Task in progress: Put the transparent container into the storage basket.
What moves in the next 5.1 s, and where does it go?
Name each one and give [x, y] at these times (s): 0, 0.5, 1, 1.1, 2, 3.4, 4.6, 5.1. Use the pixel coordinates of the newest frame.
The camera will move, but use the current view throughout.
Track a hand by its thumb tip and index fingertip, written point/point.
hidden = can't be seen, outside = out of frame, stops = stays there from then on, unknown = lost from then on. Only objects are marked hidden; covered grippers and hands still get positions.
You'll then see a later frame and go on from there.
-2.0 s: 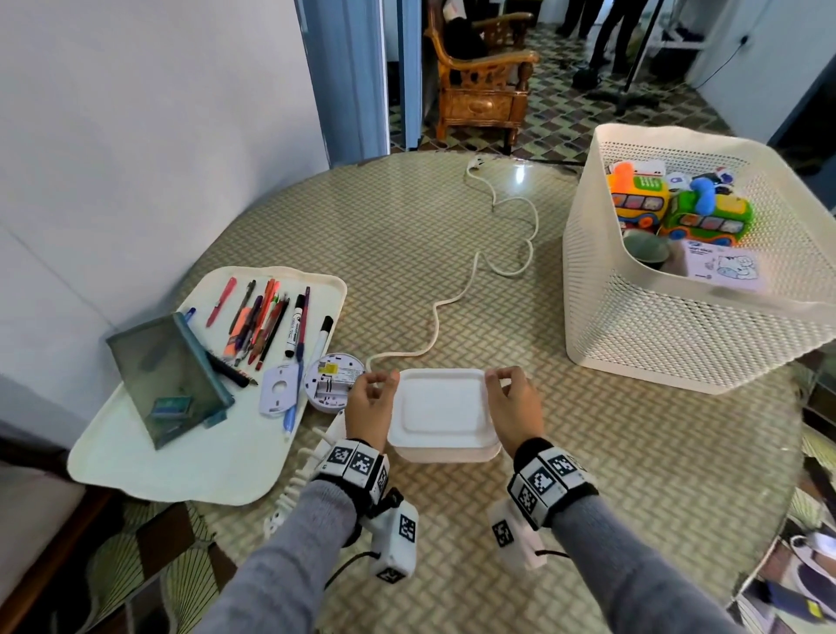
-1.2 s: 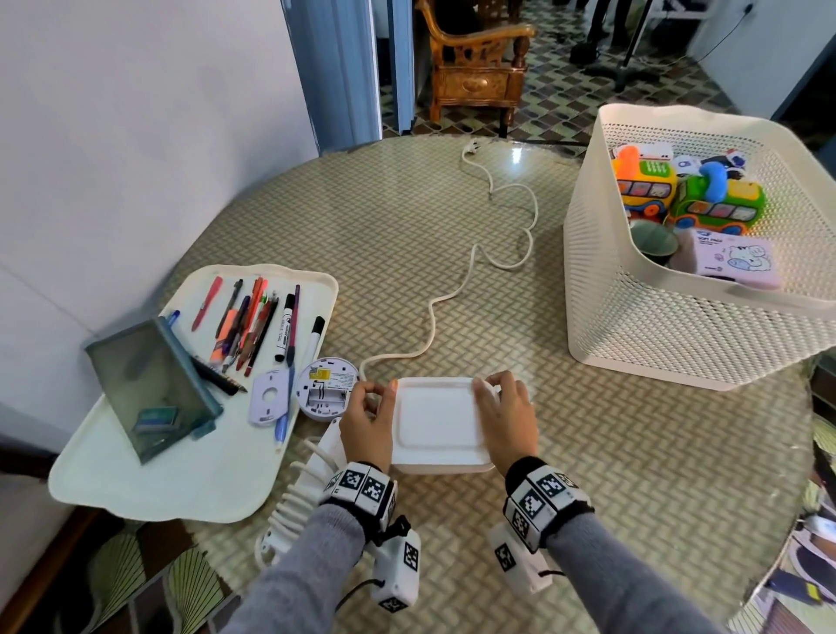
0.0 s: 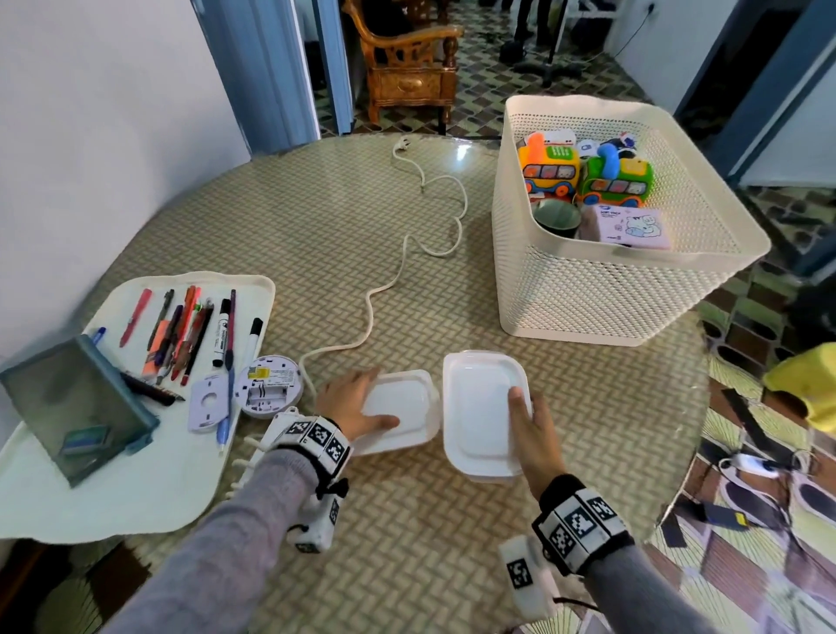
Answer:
clear container with white lid: [483, 413] [514, 430] [598, 406] [605, 393] [833, 262] [596, 125] [555, 153] [550, 164]
clear container with white lid: [396, 412] [410, 431] [495, 359] [503, 352] [768, 216] [639, 169] [623, 169] [617, 202]
left hand: [404, 422]/[376, 372] [418, 397]/[400, 380] [464, 315]/[454, 315] [466, 307]/[458, 306] [668, 210]/[636, 209] [577, 176]/[553, 178] [586, 186]/[563, 188] [586, 212]/[562, 211]
right hand: [514, 386]/[509, 393] [554, 414]/[554, 416] [650, 395]/[646, 392] [658, 383]/[655, 377] outside [620, 89]/[608, 88] [563, 125]/[553, 126] [545, 133]/[539, 134]

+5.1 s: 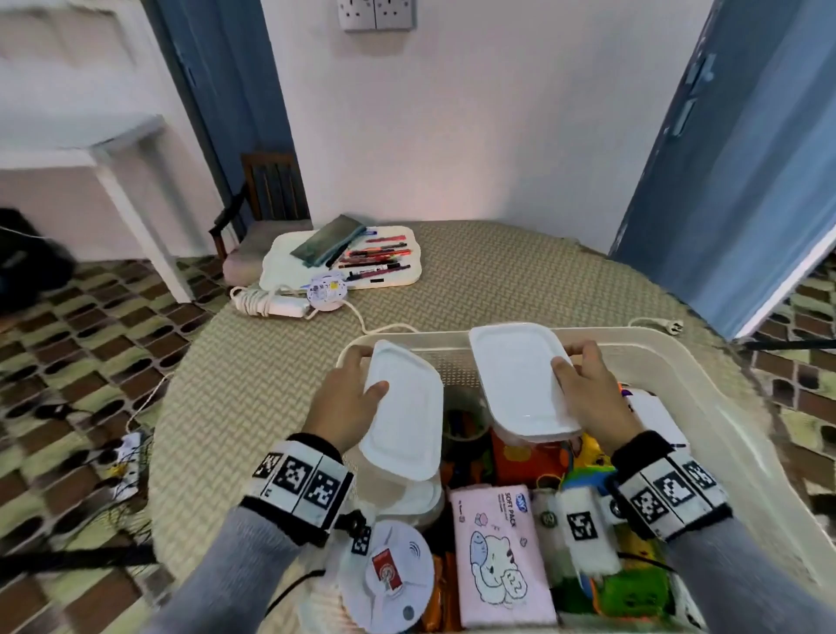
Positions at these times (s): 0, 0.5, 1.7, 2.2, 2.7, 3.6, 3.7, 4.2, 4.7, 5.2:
clear container with white lid: [524, 382] [527, 394] [564, 399] [574, 393] [580, 391] [579, 393] [579, 393] [578, 396] stops
clear container with white lid: [404, 410] [402, 429] [416, 441] [402, 432] [402, 432] [412, 437] [411, 437] [411, 450] stops
dark tape roll: [464, 414] [464, 414] [464, 414] [464, 416] [467, 412] [478, 412] [478, 412] [478, 412] [480, 409] [466, 411]
left hand: [386, 380]/[378, 352] [378, 400]/[354, 385] [441, 414]/[405, 380] [468, 450]/[434, 389] [466, 449]/[438, 389] [458, 463]/[435, 382] [459, 461]/[434, 383] [456, 429]/[445, 391] [485, 431]/[459, 375] [416, 492]/[417, 403]
right hand: [557, 356]/[558, 353] [558, 362]/[565, 357] [584, 361]/[584, 358] [597, 356]/[596, 354] [602, 356]/[601, 353] [602, 355]/[601, 353] [602, 356]/[601, 352] [600, 358]/[599, 355] stops

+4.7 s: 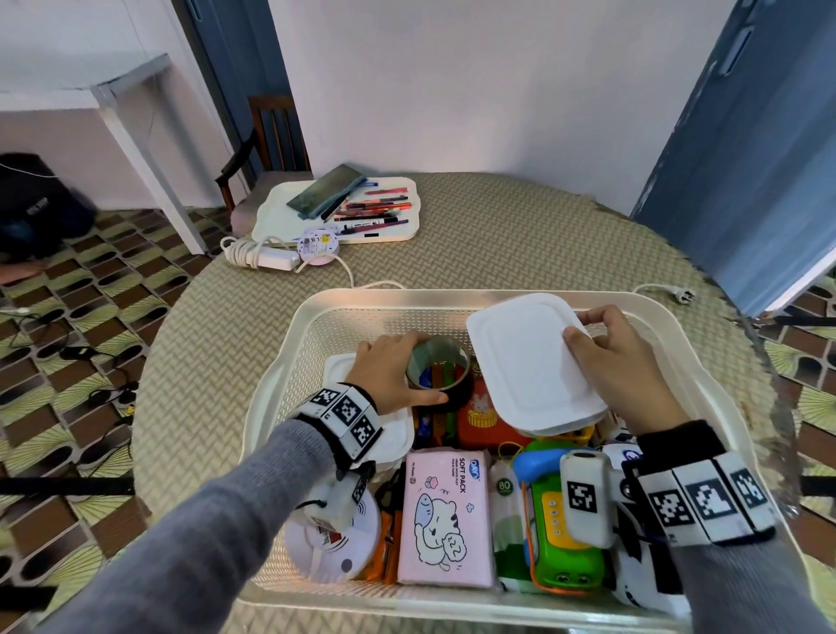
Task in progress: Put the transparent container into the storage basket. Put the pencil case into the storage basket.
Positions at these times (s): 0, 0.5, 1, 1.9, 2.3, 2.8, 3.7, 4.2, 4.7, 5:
clear container with white lid: [536, 362] [531, 365] [461, 366] [340, 400] [343, 396] [349, 398] [336, 393] [316, 374] [316, 374] hidden
clear container with white lid: [370, 412] [369, 407] [360, 457] [360, 457] [360, 457] [360, 457] [360, 457] hidden hidden hidden
left hand: [447, 393]/[428, 335] [372, 449]/[385, 361] [323, 378]/[309, 304] [276, 415]/[283, 341] [280, 417]/[277, 343] [281, 417]/[275, 349] [280, 414]/[274, 347] [181, 360]/[195, 345] [47, 401]/[57, 390] [52, 384]/[62, 374]
right hand: [570, 324]/[570, 320] [565, 325]/[566, 322] [491, 323]/[489, 321] [342, 389]/[350, 359] [318, 425]/[323, 377] [319, 424]/[327, 382] [300, 424]/[324, 370] [228, 285]/[253, 287] [78, 397]/[100, 400] [117, 388]/[131, 387]

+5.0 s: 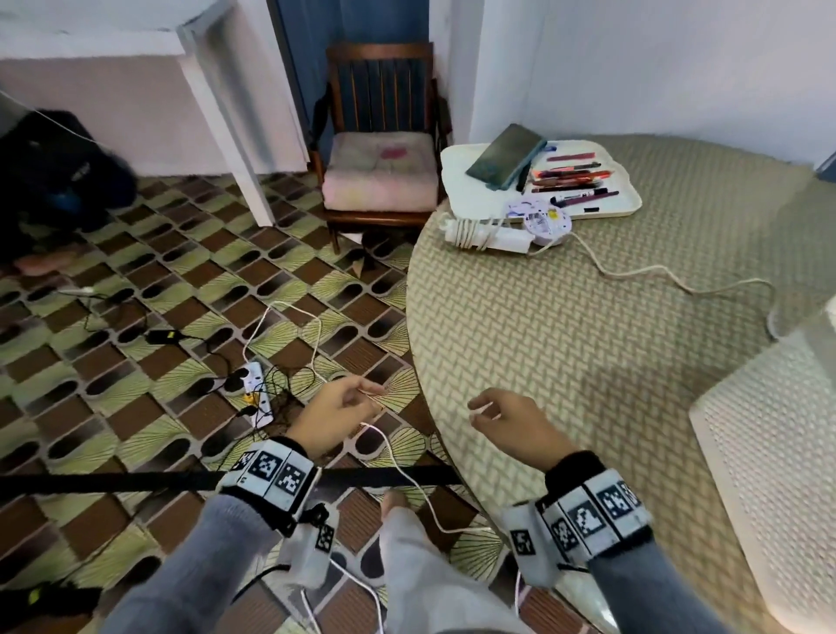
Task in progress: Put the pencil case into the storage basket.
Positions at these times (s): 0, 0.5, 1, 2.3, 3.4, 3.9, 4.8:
gray mesh pencil case with blue zipper: [506, 156] [506, 156] [506, 156] [506, 156] [500, 148] [493, 152] [485, 147]
left hand: [378, 403]/[384, 390] [368, 297]/[374, 289] [399, 245]/[406, 237] [478, 171]/[488, 167] [501, 128]/[504, 123] [488, 122]/[489, 121] [480, 123]/[482, 122]
right hand: [470, 409]/[468, 405] [453, 326]/[448, 327] [452, 276]/[453, 275] [517, 179]/[513, 174] [505, 145]/[506, 142] [506, 161]/[503, 143] [522, 179]/[531, 179]

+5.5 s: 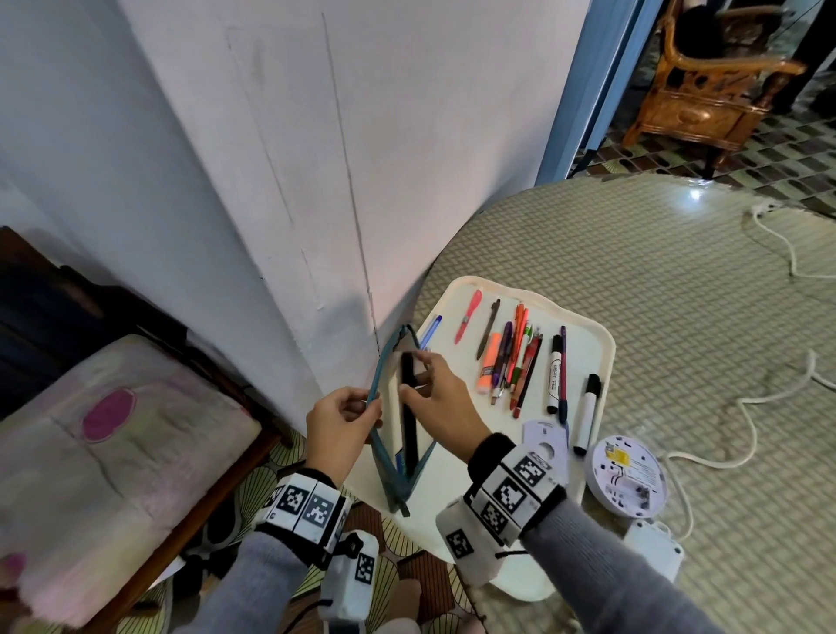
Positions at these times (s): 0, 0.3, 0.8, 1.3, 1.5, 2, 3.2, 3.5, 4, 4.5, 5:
gray mesh pencil case with blue zipper: [398, 421] [379, 418] [379, 412] [376, 413] [382, 412] [375, 416] [436, 358] [428, 348] [413, 343] [413, 343] [421, 346]
black marker: [408, 412] [386, 423] [383, 420] [384, 418] [384, 420] [376, 426] [427, 359] [416, 346] [408, 347] [406, 347] hidden
slim silver and tan pen: hidden [435, 388] [429, 336] [423, 341] [421, 341] [429, 358] [441, 361] [433, 352] stops
blue ballpoint pen: [430, 332] [430, 332] [430, 332] [414, 350] [415, 347] [416, 357] [433, 376] [422, 357] stops
dark gray pen: [487, 328] [487, 328] [487, 328] [487, 328] [487, 328] [487, 328] [487, 328] [490, 321] [507, 302] [485, 298] [449, 331]
pink pen: [468, 316] [468, 316] [468, 316] [468, 316] [468, 316] [468, 316] [468, 316] [468, 316] [468, 316] [479, 286] [439, 321]
left hand: [379, 402]/[377, 397] [358, 411]/[354, 407] [358, 406]/[355, 403] [359, 410]/[358, 404] [363, 409]/[360, 403] [355, 415]/[353, 408] [407, 341]/[409, 338] [400, 335]/[400, 329] [387, 335]/[387, 328] [390, 334]/[391, 328] [406, 331]/[404, 328]
right hand: [406, 380]/[411, 351] [443, 379]/[446, 364] [426, 355]/[433, 346] [410, 360]/[417, 365] [403, 359]/[412, 363] [417, 359]/[417, 356] [480, 364]/[482, 348] [491, 327]/[491, 319] [491, 307]/[505, 302] [481, 303]/[479, 302] [432, 333]/[436, 326]

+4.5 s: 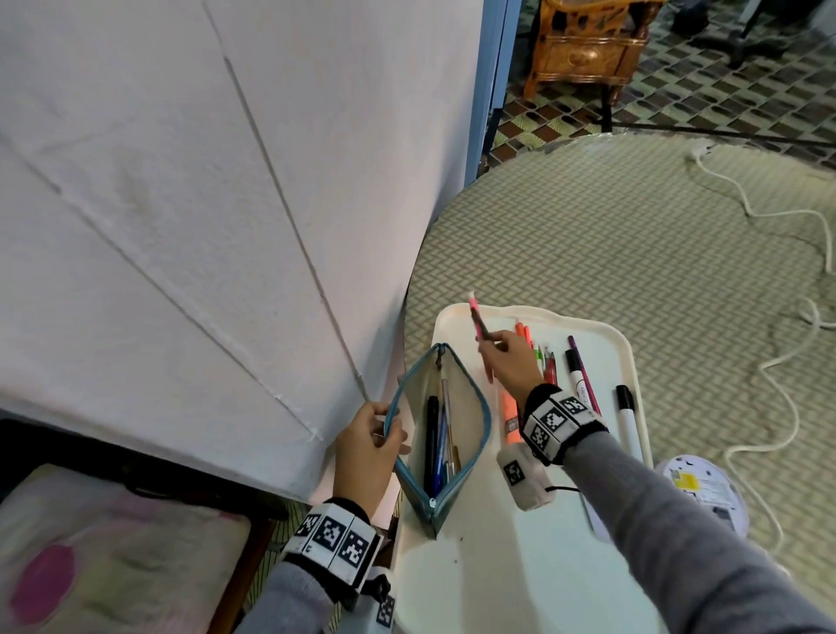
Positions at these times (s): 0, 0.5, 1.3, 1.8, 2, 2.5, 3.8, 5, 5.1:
gray mesh pencil case with blue zipper: [439, 437] [448, 435] [454, 437] [448, 439] [449, 439] [468, 435] [462, 427] stops
slim silver and tan pen: [449, 425] [456, 425] [466, 426] [463, 428] [463, 428] [480, 425] hidden hidden hidden
blue ballpoint pen: [441, 447] [447, 446] [456, 443] [454, 446] [455, 446] [470, 441] hidden hidden hidden
dark gray pen: [482, 329] [465, 393] [435, 435] [432, 437] [431, 437] [450, 430] hidden hidden hidden
pink pen: [477, 323] [455, 391] [439, 414] [438, 415] [438, 414] [457, 407] hidden hidden hidden
orange highlighter and purple pen: [509, 413] [509, 413] [508, 386] [505, 375] [499, 379] [571, 312] [457, 424] [474, 420] [473, 418]
bunch of orange and dark pens: [524, 335] [524, 335] [524, 335] [524, 335] [524, 335] [524, 335] [524, 347] [465, 404] [464, 400]
left hand: [399, 420]/[400, 416] [417, 412]/[415, 411] [410, 416]/[412, 417] [406, 419]/[407, 419] [408, 417]/[411, 419] [429, 405]/[431, 408] [421, 402]/[422, 401] [432, 390]/[432, 390] [432, 391]/[432, 390]
right hand: [484, 341]/[480, 340] [453, 410]/[452, 397] [498, 415]/[503, 389] [510, 394]/[509, 369] [505, 398]/[502, 388] [551, 327]/[546, 322] [527, 374]/[531, 361] [485, 391]/[484, 361] [507, 375]/[500, 353]

